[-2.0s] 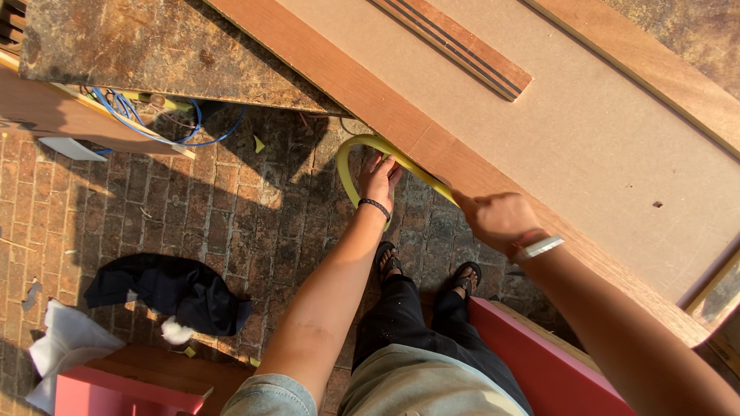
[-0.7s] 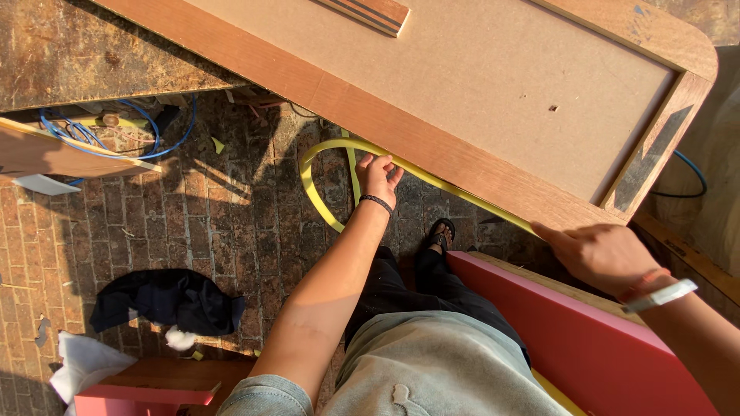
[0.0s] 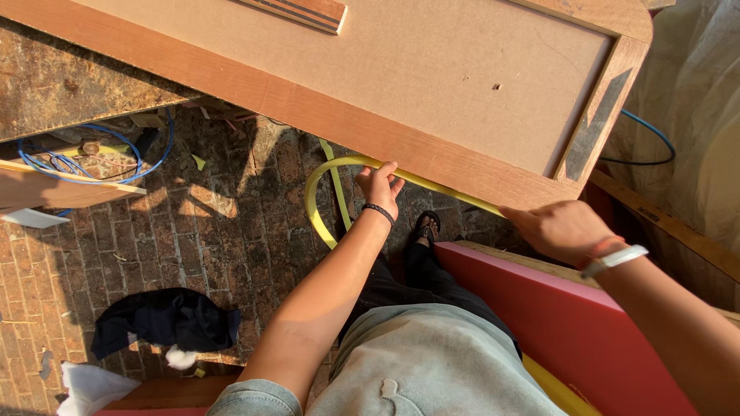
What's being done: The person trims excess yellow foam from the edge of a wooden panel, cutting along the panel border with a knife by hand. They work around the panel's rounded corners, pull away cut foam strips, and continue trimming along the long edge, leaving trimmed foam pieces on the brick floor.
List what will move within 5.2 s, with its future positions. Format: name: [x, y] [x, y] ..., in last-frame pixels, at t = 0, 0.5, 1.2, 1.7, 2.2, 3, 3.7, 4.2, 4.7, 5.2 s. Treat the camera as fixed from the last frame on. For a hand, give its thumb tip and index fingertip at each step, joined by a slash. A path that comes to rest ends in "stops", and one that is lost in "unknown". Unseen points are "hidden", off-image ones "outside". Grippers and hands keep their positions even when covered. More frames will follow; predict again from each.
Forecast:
long wooden panel with yellow foam backing: [370, 69] [370, 69] [370, 69] [370, 69] [370, 69] [306, 17] [325, 74] [312, 138] [344, 276] [344, 276]
long flat metal knife blade: [480, 202] [503, 213] [560, 233] [595, 242] [545, 220] [460, 73] [394, 151] [327, 207] [335, 286] [367, 336]
long yellow foam strip: [312, 185] [315, 187] [319, 182] [315, 190] [318, 175] [319, 347] stops
triangular yellow foam piece: hidden hidden [558, 221] [558, 221] [558, 221] [558, 221] [558, 221] [558, 221] [558, 221] [418, 307]
left hand: [397, 164]/[378, 163] [427, 165]/[405, 169] [424, 166]/[418, 166] [417, 165]/[414, 169] [393, 196]/[389, 192] [147, 269]/[162, 264] [280, 252]/[286, 249] [342, 290]/[345, 276] [377, 310]/[380, 293] [412, 307]/[417, 294]
right hand: [526, 229]/[501, 204] [543, 238]/[518, 216] [614, 249]/[571, 227] [669, 263]/[617, 248] [593, 245]/[596, 240] [491, 118]/[495, 119] [429, 198]/[435, 195] [368, 245]/[375, 237] [379, 293]/[381, 281] [397, 350]/[406, 345]

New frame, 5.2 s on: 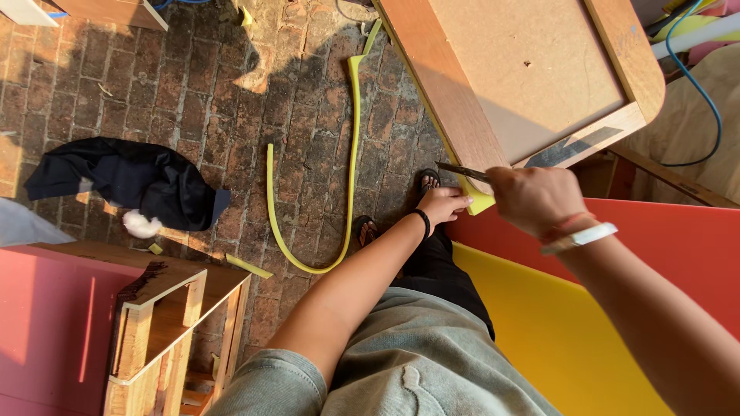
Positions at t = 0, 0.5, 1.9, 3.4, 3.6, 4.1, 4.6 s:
long flat metal knife blade: [468, 173] [472, 176] [521, 199] [533, 199] [529, 200] [649, 215] [502, 153]
triangular yellow foam piece: [478, 200] [478, 199] [478, 204] [495, 217] [494, 219] [419, 174] [396, 177]
left hand: [474, 197]/[474, 193] [476, 196]/[474, 191] [466, 203]/[464, 202] [464, 209]/[463, 210] [457, 210]/[455, 210] [391, 168]/[384, 164] [431, 153]/[431, 155]
right hand: [505, 186]/[508, 190] [504, 188]/[512, 196] [571, 209]/[535, 195] [583, 194]/[556, 190] [587, 202]/[564, 199] [656, 244]/[651, 234] [536, 221]/[530, 218]

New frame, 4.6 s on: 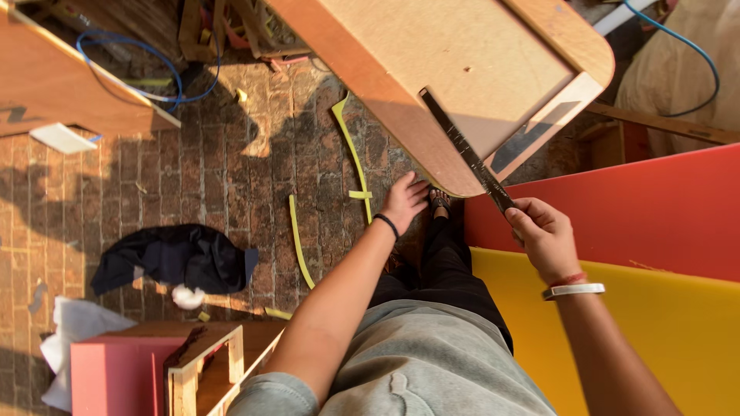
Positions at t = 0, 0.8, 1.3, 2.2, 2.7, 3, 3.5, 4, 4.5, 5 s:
long wooden panel with yellow foam backing: [451, 69] [451, 69] [451, 69] [451, 69] [451, 69] [451, 69] [451, 69] [451, 69] [451, 69] outside
long flat metal knife blade: [468, 154] [465, 206] [474, 218] [474, 220] [465, 216] [479, 224] [482, 228] [495, 245] [501, 155] [581, 160]
tiny yellow foam sliver: hidden hidden hidden [431, 186] [434, 188] [434, 189] [432, 188] [427, 191] [372, 196] hidden
left hand: [412, 169]/[417, 171] [400, 187]/[412, 183] [419, 195]/[423, 193] [436, 187]/[437, 190] [434, 186]/[435, 190] [431, 188]/[432, 193] [429, 189]/[430, 193] [423, 188]/[424, 192] [370, 185]/[378, 192] [436, 192]/[439, 155]
right hand: [519, 208]/[514, 207] [478, 225]/[482, 219] [488, 236]/[491, 230] [487, 238]/[491, 234] [483, 237]/[486, 233] [492, 245]/[496, 238] [500, 250]/[502, 245] [508, 272]/[514, 268] [501, 227]/[511, 221] [536, 195]/[537, 197]

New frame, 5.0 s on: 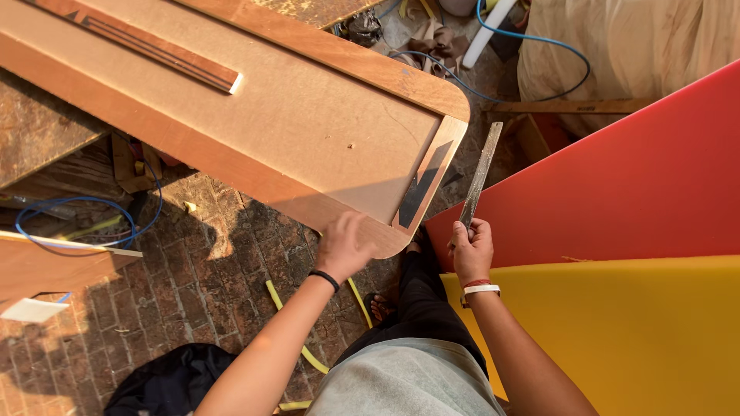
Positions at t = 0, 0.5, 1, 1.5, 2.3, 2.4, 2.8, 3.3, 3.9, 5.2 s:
long wooden panel with yellow foam backing: [237, 104] [252, 72] outside outside outside stops
long flat metal knife blade: [480, 177] [497, 158] [535, 95] [567, 11] outside outside outside outside outside outside
left hand: [370, 249]/[360, 215] [399, 236]/[406, 196] [452, 138]/[448, 101] [482, 35]/[474, 1] outside outside outside outside outside outside
right hand: [456, 220]/[459, 221] [470, 203]/[473, 203] [505, 148]/[511, 147] [525, 63]/[533, 69] outside outside outside outside outside outside

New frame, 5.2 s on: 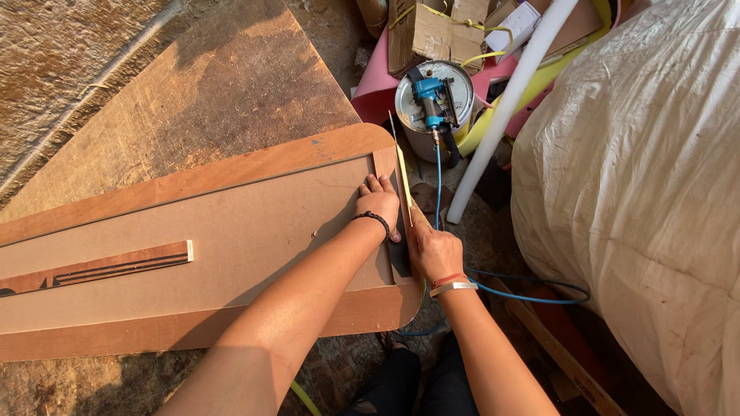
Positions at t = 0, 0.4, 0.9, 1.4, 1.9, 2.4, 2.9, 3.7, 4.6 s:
long flat metal knife blade: [400, 165] [401, 162] [403, 171] [408, 211] [410, 206] [411, 210] [419, 259] [426, 302] [433, 321]
right hand: [413, 240]/[413, 218] [415, 234]/[413, 212] [416, 244]/[413, 220] [416, 256]/[416, 234] [418, 269]/[416, 248] [422, 284]/[421, 259] [427, 298]/[423, 273] [433, 337]/[429, 310] [450, 369]/[448, 347]

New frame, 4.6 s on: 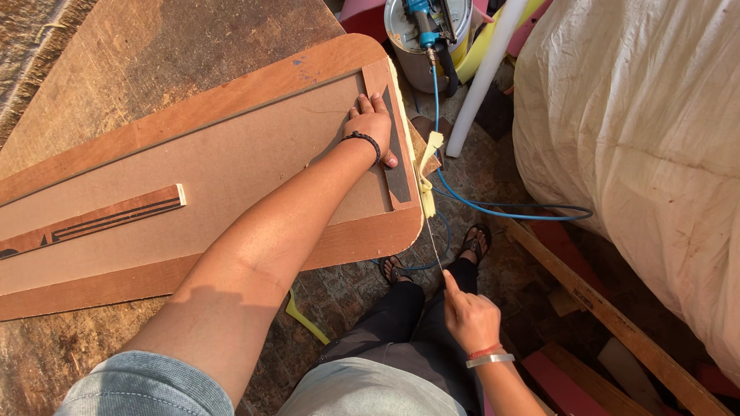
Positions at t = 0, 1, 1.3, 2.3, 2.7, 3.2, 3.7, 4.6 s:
long wooden panel with yellow foam backing: [191, 193] [195, 189] [190, 182] [89, 188] [95, 189] [87, 194] [135, 187] [45, 313]
long flat metal knife blade: [432, 240] [558, 133] [532, 68] [108, 253] [90, 271] [79, 261] [111, 253] outside
short ragged yellow foam strip: [425, 171] [491, 160] [482, 130] hidden hidden hidden hidden hidden
left hand: [394, 168]/[372, 92] [392, 166]/[372, 91] [393, 157]/[373, 95] [137, 372]/[127, 366] [113, 375]/[111, 369] [89, 338]/[82, 331] [94, 282]/[81, 253] outside
right hand: [451, 284]/[448, 263] [498, 166]/[507, 171] [503, 138]/[508, 155] [154, 272]/[157, 252] [122, 273]/[114, 245] [120, 283]/[106, 244] [142, 276]/[133, 242] outside/[12, 262]

